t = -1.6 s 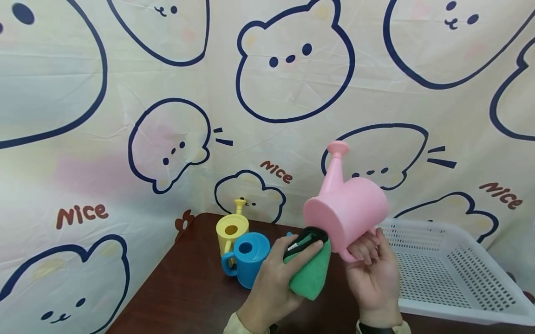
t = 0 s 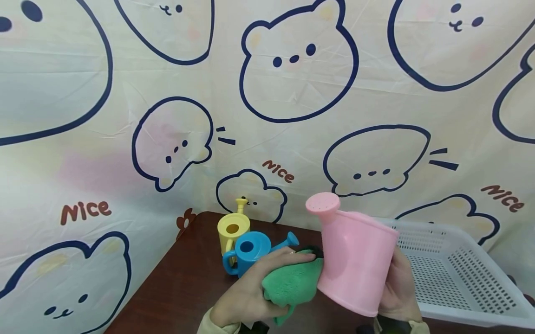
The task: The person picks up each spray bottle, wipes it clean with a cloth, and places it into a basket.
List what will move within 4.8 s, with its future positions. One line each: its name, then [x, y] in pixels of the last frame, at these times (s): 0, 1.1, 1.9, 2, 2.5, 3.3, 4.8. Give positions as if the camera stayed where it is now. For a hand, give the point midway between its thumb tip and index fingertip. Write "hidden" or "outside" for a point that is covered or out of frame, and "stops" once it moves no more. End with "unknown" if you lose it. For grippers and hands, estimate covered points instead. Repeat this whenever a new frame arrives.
pink watering can: hidden [330, 281] [314, 306] [315, 306] [346, 285] [401, 253] [386, 264]
green cloth: [293, 281] [286, 253] [275, 279] [275, 282] [300, 272] [271, 248] [208, 224]
left hand: [300, 281] [291, 258] [293, 284] [296, 290] [299, 281] [277, 246] [202, 211]

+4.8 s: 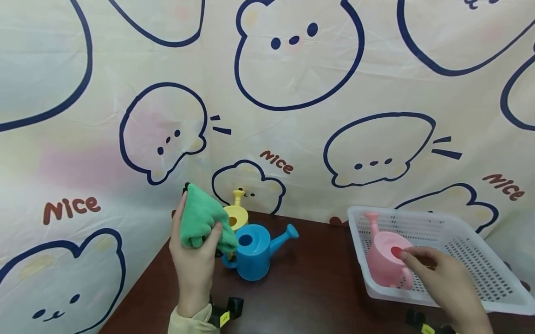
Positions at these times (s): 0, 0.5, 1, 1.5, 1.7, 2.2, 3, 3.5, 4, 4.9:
pink watering can: [389, 258] [405, 260] stops
blue watering can: [252, 252] [252, 252] [261, 246] [266, 244] [271, 242] [286, 237] [310, 222] [320, 224] [315, 228] [317, 233]
green cloth: [205, 221] [199, 220] [202, 221] [204, 221] [205, 221] [207, 222] [225, 224] [262, 232] [272, 238] [276, 243]
left hand: [198, 207] [192, 208] [194, 208] [197, 209] [198, 209] [200, 209] [222, 211] [262, 224] [278, 231] [284, 240]
right hand: [387, 252] [233, 274] [229, 259] [236, 256] [244, 252] [272, 244] [331, 229] [343, 225] [341, 227] [346, 235]

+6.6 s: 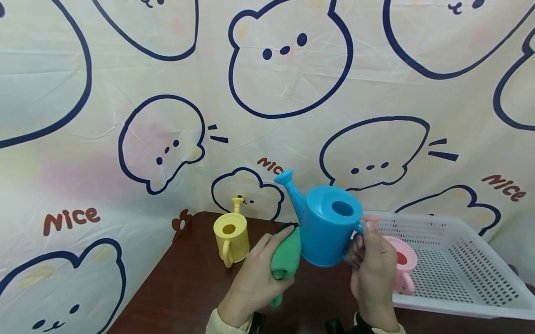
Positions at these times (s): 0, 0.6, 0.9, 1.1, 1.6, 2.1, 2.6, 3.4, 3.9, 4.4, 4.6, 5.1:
blue watering can: [329, 225] [327, 225] [324, 225] [322, 226] [319, 228] [317, 233] [318, 234] [330, 225] [338, 221] [346, 219] [344, 219] [338, 220]
green cloth: [287, 256] [288, 257] [288, 257] [288, 257] [286, 253] [287, 249] [290, 251] [300, 260] [304, 262] stops
left hand: [289, 251] [290, 252] [290, 252] [289, 252] [288, 246] [290, 246] [295, 250] [305, 259] [307, 262] [308, 266] [309, 265] [310, 261]
right hand: [359, 235] [354, 237] [349, 238] [346, 238] [340, 237] [336, 237] [336, 237] [346, 235] [349, 232] [353, 235] [351, 236] [338, 235]

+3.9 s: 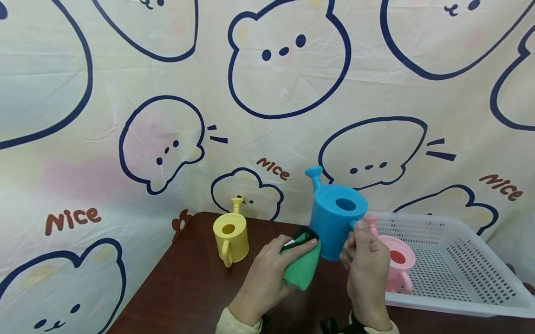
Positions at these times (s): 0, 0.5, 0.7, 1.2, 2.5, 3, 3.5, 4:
blue watering can: [336, 221] [344, 219] [342, 219] [336, 219] [322, 228] [324, 226] [329, 221] [340, 214]
green cloth: [303, 261] [305, 263] [305, 263] [305, 261] [299, 251] [304, 257] [310, 262] [313, 266]
left hand: [306, 261] [307, 265] [308, 264] [309, 260] [303, 248] [307, 253] [313, 260] [317, 266]
right hand: [348, 232] [351, 234] [350, 235] [336, 234] [329, 241] [327, 241] [333, 237] [344, 236]

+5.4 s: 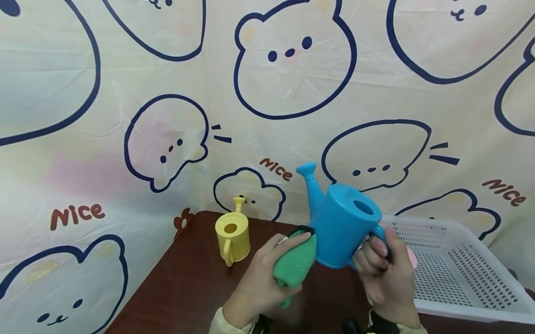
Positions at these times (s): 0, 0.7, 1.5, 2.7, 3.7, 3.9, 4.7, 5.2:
blue watering can: [344, 225] [340, 240] [327, 245] [326, 248] [359, 252] [356, 257] [342, 272] [341, 264]
green cloth: [296, 260] [289, 253] [275, 239] [286, 247] [291, 275] [287, 280] [257, 282] [257, 275]
left hand: [302, 259] [295, 253] [279, 232] [290, 242] [299, 262] [297, 263] [257, 275] [260, 263]
right hand: [381, 244] [385, 249] [370, 249] [356, 264] [410, 264] [407, 260] [381, 248] [380, 246]

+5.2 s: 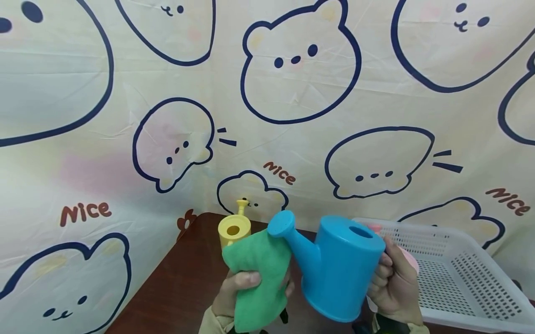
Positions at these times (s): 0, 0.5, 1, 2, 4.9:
blue watering can: [343, 267] [333, 255] [331, 249] [336, 247] hidden
green cloth: [260, 276] [262, 260] [264, 255] [271, 244] hidden
left hand: [263, 264] [261, 257] [263, 250] [276, 236] unknown
right hand: [382, 251] [379, 256] [370, 265] [375, 270] unknown

